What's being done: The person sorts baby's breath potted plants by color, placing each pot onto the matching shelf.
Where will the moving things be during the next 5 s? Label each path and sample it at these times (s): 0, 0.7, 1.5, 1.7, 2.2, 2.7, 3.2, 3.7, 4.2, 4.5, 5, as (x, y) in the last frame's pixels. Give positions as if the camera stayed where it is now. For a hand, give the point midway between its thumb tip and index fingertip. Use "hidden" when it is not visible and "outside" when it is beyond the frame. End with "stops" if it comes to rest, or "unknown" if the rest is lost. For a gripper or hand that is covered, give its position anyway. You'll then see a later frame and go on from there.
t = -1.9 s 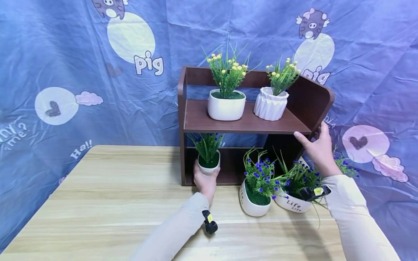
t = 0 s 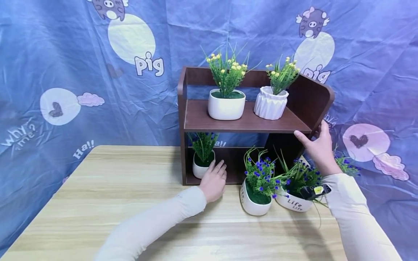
white oval pot with blue flowers: (204, 159) (198, 159) (197, 158) stops
left hand: (228, 179) (217, 176) (219, 172) (222, 170) (225, 174) (223, 168) (198, 134) (189, 114) stops
right hand: (313, 122) (313, 123) (313, 123) (313, 123) (313, 123) (313, 123) (313, 123) (313, 123) (311, 124) (320, 130) (316, 159)

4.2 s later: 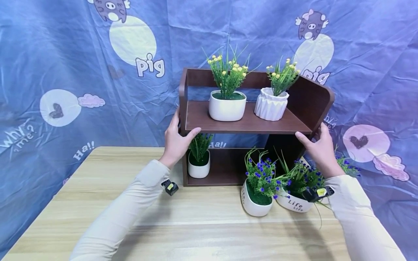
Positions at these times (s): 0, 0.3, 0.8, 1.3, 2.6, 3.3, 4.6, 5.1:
white oval pot with blue flowers: (259, 190) (259, 190) (259, 190) (259, 190) (258, 189) (254, 190) (226, 157) (223, 158)
right hand: (311, 125) (320, 130) (317, 160) (299, 196) (265, 199) (263, 200) (232, 163) (228, 164)

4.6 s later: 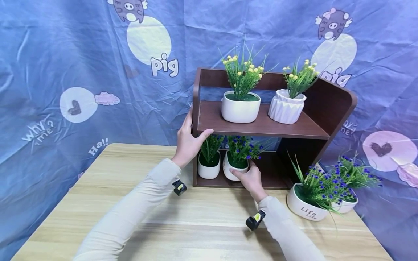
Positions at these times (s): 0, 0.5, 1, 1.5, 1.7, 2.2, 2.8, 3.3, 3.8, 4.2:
right hand: (243, 165) (239, 166) (240, 166) (242, 166) (245, 167) (259, 177) (282, 195) (307, 215) (331, 223) (334, 216)

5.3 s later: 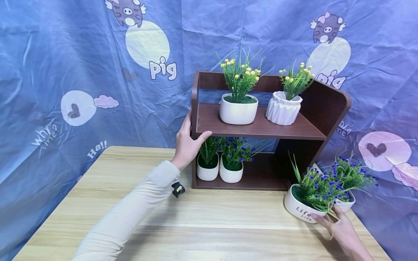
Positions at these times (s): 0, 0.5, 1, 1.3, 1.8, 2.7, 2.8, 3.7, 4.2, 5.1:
white oval pot with blue flowers: (310, 197) (308, 197) (305, 201) (294, 193) (275, 176) (258, 160) stops
right hand: (326, 207) (322, 210) (318, 210) (309, 202) (286, 185) (267, 167) (266, 167) (266, 170) (266, 171) (272, 177)

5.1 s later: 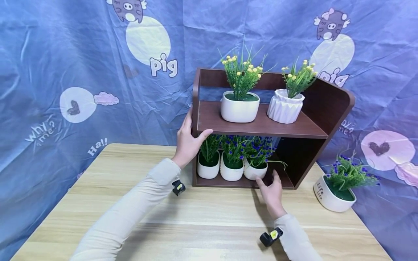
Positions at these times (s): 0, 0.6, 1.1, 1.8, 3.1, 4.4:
white oval pot with blue flowers: (338, 188) (338, 188) (338, 188) (338, 187) (338, 189) (294, 176)
right hand: (273, 175) (304, 188) (340, 195) (355, 202) (351, 201) (303, 185)

